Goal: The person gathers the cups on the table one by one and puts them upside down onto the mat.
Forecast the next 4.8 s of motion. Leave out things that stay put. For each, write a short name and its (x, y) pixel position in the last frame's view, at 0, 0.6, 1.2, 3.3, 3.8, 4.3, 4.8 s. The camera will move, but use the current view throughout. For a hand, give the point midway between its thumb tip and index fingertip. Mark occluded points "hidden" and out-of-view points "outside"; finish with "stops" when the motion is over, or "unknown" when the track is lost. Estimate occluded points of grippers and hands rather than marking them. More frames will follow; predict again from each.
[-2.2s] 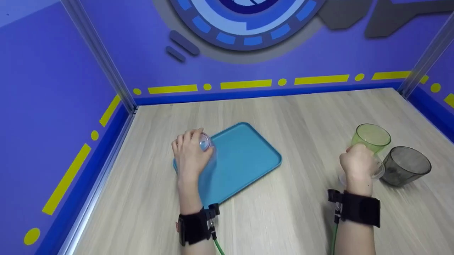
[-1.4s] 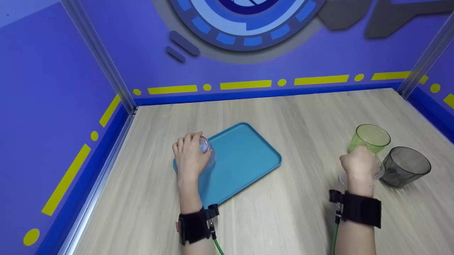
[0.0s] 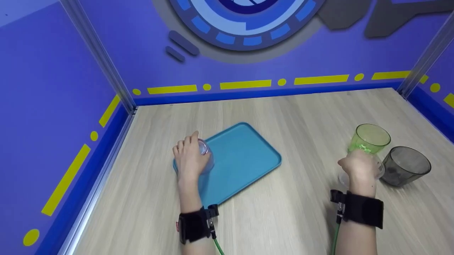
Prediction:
clear colorless cup: (361, 171) (361, 171) (360, 171) hidden hidden hidden (346, 166)
left hand: (206, 144) (206, 145) (205, 146) (209, 144) (212, 143) (216, 142) (219, 141)

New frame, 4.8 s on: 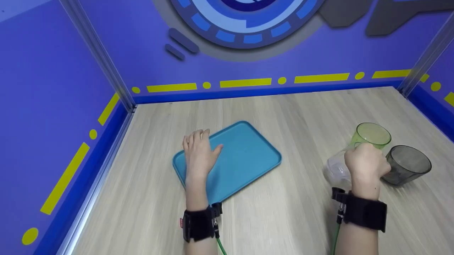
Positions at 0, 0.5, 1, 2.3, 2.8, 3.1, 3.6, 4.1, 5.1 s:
clear colorless cup: (346, 165) (343, 163) (337, 159) (327, 155) (322, 151) (320, 150) (316, 149) (314, 147) (307, 145)
left hand: (219, 140) (220, 139) (223, 138) (231, 139) (233, 139) (233, 139) (234, 139) stops
right hand: (356, 159) (353, 159) (350, 157) (337, 151) (330, 147) (328, 147) (325, 146) (324, 145) (318, 142)

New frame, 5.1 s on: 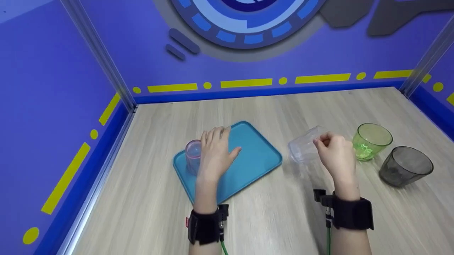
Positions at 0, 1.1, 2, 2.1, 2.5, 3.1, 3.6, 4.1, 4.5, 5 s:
clear colorless cup: (308, 145) (302, 144) (295, 143) (294, 143) (291, 143) (287, 143) (284, 144) (279, 143) (276, 142) (273, 143)
left hand: (238, 140) (246, 142) (252, 143) (253, 144) (256, 145) (260, 147) (262, 148) (264, 149) stops
right hand: (319, 143) (314, 142) (308, 141) (308, 141) (305, 141) (301, 142) (298, 142) (294, 142) (293, 143) (287, 145)

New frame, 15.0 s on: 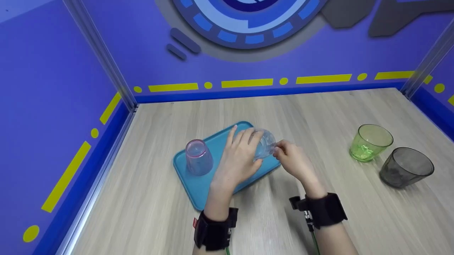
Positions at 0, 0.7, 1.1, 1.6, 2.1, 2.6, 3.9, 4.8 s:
clear colorless cup: (261, 144) (257, 147) (244, 143) (233, 144) (227, 145) (223, 145) stops
left hand: (264, 146) (263, 148) (253, 142) (243, 139) (237, 140) (235, 139) (235, 136) (243, 133)
right hand: (277, 150) (270, 152) (283, 146) (326, 136) (355, 138) (381, 145) (400, 164) (398, 163)

